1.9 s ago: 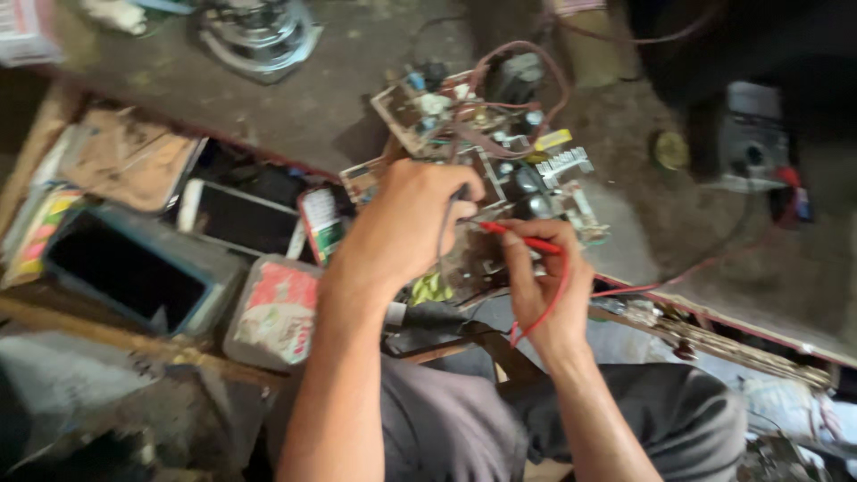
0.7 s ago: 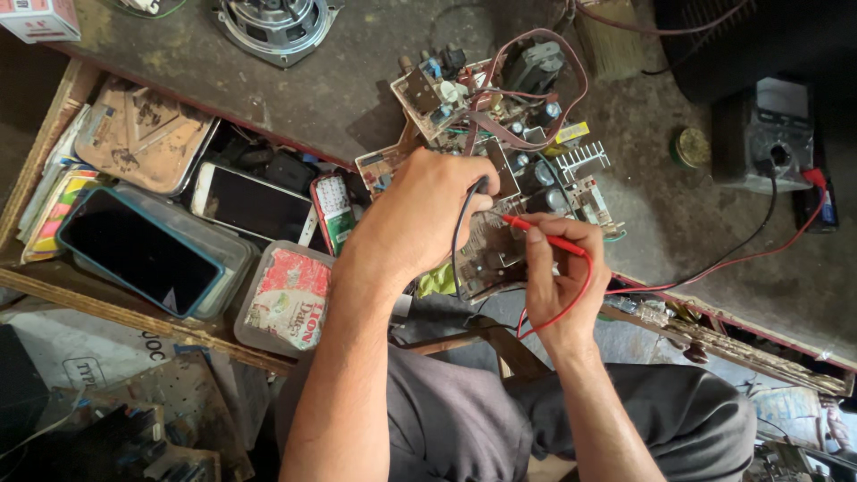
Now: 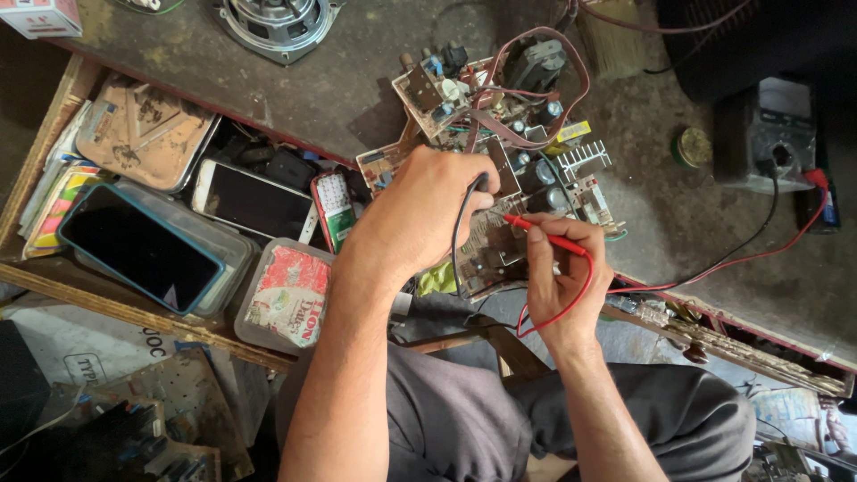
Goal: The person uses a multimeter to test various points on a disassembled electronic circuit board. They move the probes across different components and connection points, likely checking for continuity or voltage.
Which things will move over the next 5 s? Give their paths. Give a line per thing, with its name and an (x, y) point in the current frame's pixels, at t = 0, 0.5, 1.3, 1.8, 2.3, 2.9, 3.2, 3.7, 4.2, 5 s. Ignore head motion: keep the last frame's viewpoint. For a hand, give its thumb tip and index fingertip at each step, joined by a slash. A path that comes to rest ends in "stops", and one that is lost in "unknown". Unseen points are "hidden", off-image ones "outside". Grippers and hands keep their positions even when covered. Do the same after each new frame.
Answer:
red multimeter probe: (544, 234) (541, 233) (541, 235) (548, 240) (549, 241) (549, 240) (549, 240) (582, 256) (550, 302) (519, 244)
black multimeter probe: (478, 185) (480, 182) (481, 185) (489, 184) (490, 184) (489, 183) (487, 181) (492, 177) stops
right hand: (537, 232)/(550, 226) (532, 231)/(544, 226) (535, 233)/(545, 225) (545, 237)/(556, 234) (545, 237)/(557, 233) (545, 236)/(557, 233) (544, 236)/(557, 230) (571, 256)/(606, 248) (538, 301)/(563, 296) (509, 245)/(517, 238)

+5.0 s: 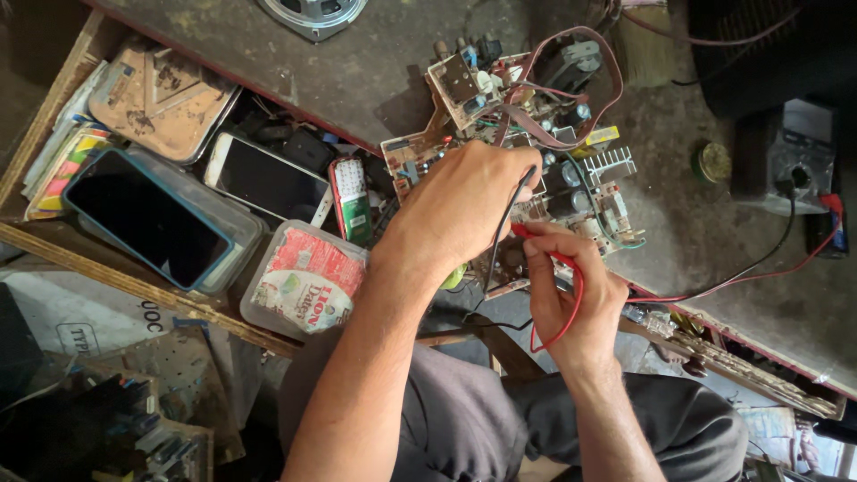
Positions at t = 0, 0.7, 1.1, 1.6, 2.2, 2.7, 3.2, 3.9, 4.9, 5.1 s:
red multimeter probe: (542, 246) (539, 247) (538, 248) (542, 244) (589, 258) (566, 238) (564, 234) (568, 235) (594, 263) (600, 313)
black multimeter probe: (528, 177) (524, 183) (522, 183) (521, 184) (517, 176) (514, 174) (511, 174) (504, 177) (511, 178) (517, 180)
left hand: (508, 201)/(515, 186) (510, 213)/(522, 191) (524, 199)/(527, 190) (503, 205)/(518, 189) (494, 206)/(515, 180) (495, 197)/(516, 182) (495, 200)/(510, 184) (504, 198)/(511, 192) (511, 195)/(516, 189) (525, 196)/(520, 187)
right hand: (532, 246)/(541, 240) (529, 246)/(535, 238) (530, 250)/(534, 237) (531, 243)/(541, 231) (582, 256)/(602, 249) (563, 237)/(574, 230) (561, 231)/(566, 227) (560, 231)/(565, 226) (589, 263)/(601, 260) (598, 321)/(618, 322)

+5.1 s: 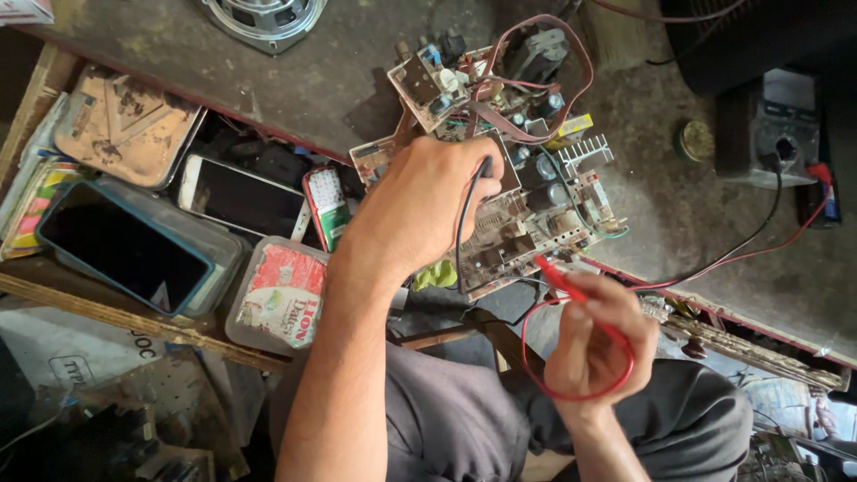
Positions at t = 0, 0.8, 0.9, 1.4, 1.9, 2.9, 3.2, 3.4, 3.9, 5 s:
red multimeter probe: (580, 297) (530, 326) (529, 323) (489, 255) (476, 259) (475, 259) (475, 255) (477, 253) (527, 304) (633, 332)
black multimeter probe: (485, 169) (488, 169) (488, 170) (484, 169) (484, 169) (482, 171) (481, 178) (482, 177) (489, 173) (508, 194)
left hand: (495, 184)/(489, 176) (493, 184)/(486, 180) (493, 184)/(486, 180) (488, 183)/(481, 180) (477, 187)/(476, 180) (475, 192)/(480, 181) (489, 192)/(487, 185) (490, 191)/(488, 185) (505, 185)/(499, 180) (517, 209)/(512, 202)
right hand: (579, 305)/(599, 305) (531, 333)/(552, 334) (531, 328)/(550, 332) (486, 284)/(475, 271) (467, 277)/(460, 263) (462, 278)/(456, 255) (458, 286)/(455, 257) (462, 286)/(459, 257) (524, 309)/(529, 311) (626, 348)/(644, 326)

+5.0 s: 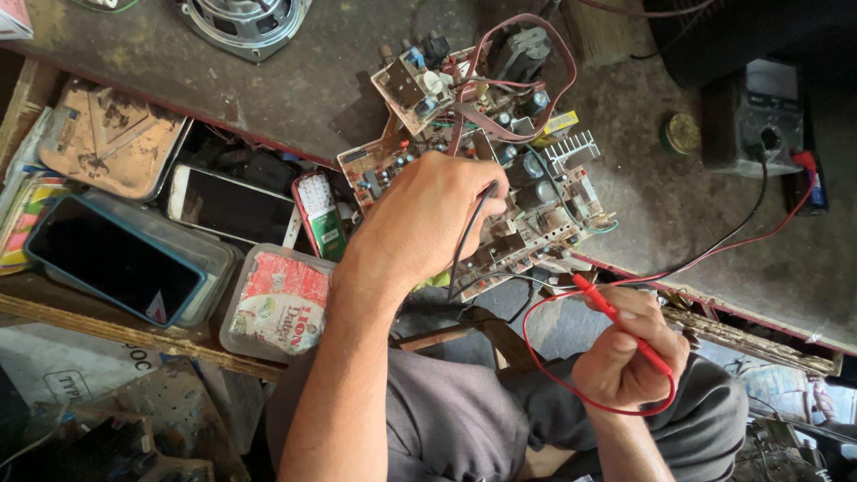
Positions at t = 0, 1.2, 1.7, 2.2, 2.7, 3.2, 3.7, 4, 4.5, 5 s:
red multimeter probe: (620, 320) (616, 318) (613, 317) (551, 331) (491, 286) (487, 284) (489, 288) (488, 287) (549, 302) (580, 267)
black multimeter probe: (490, 191) (471, 184) (470, 183) (468, 183) (467, 182) (467, 179) (468, 184) (465, 185) (468, 190) (470, 192)
left hand: (500, 206)/(495, 199) (474, 206)/(463, 202) (461, 209)/(463, 197) (463, 209)/(461, 198) (461, 199)/(458, 197) (459, 193)/(457, 194) (471, 200)/(461, 201) (469, 203)/(456, 203) (468, 210)/(455, 208) (461, 210)/(457, 209)
right hand: (614, 337)/(631, 314) (611, 330)/(622, 309) (608, 329)/(619, 308) (548, 336)/(557, 320) (485, 286)/(488, 275) (481, 284)/(484, 273) (481, 287)/(483, 276) (480, 289)/(484, 278) (547, 310)/(559, 295) (586, 270)/(590, 258)

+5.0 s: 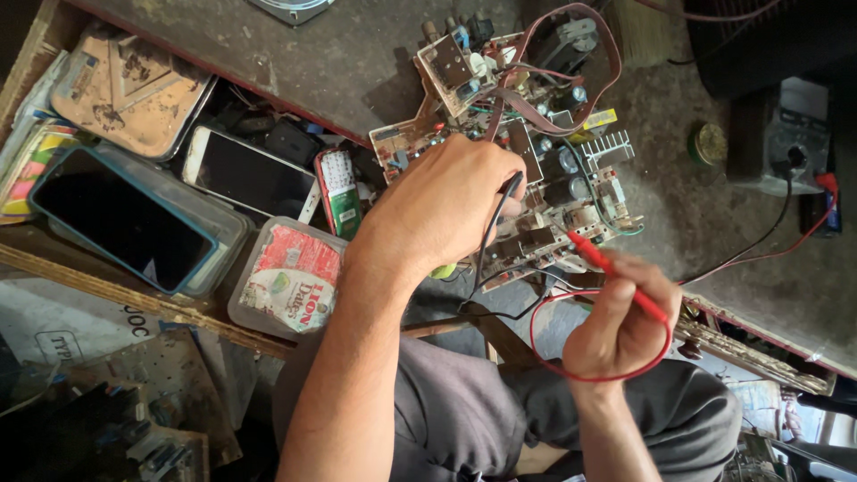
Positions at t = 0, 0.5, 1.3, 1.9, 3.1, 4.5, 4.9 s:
red multimeter probe: (616, 274) (561, 224) (557, 228) (635, 260) (585, 301) (595, 225) (592, 231)
black multimeter probe: (513, 185) (515, 188) (510, 192) (525, 178) (558, 194) (562, 198) (552, 197)
left hand: (501, 203)/(497, 202) (499, 194)/(495, 197) (501, 206)/(503, 210) (541, 198)/(533, 186) (568, 197)/(566, 188) (546, 203)/(544, 196) (533, 209)/(552, 190)
right hand: (623, 278)/(627, 266) (561, 220)/(581, 212) (552, 226)/(569, 218) (637, 259)/(654, 254) (572, 295)/(587, 283) (577, 217)/(605, 216) (581, 229)/(606, 226)

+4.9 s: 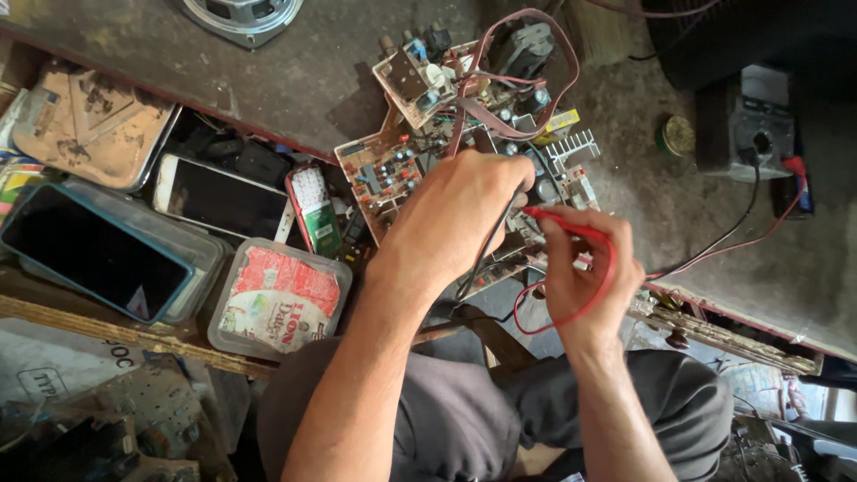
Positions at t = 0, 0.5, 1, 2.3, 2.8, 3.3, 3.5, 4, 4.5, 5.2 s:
red multimeter probe: (565, 225) (611, 317) (592, 304) (561, 305) (594, 270) (571, 277) (541, 328) (529, 334) (541, 328) (541, 333)
black multimeter probe: (518, 195) (520, 175) (538, 190) (567, 230) (569, 229) (573, 234) (576, 236) (578, 246) (579, 254) (579, 256)
left hand: (501, 209)/(517, 188) (536, 187)/(523, 173) (559, 212)/(550, 196) (581, 240)/(566, 232) (583, 239)/(570, 234) (586, 248)/(574, 243) (587, 249)/(571, 243) (595, 257)/(579, 251) (591, 269)/(580, 257) (592, 272)/(579, 262)
right hand: (554, 224)/(578, 218) (599, 313)/(632, 316) (581, 301)/(601, 294) (554, 304)/(561, 292) (581, 266)/(586, 255) (550, 279)/(556, 265) (530, 317)/(539, 306) (519, 321)/(521, 309) (532, 320)/(535, 306) (537, 325)/(541, 315)

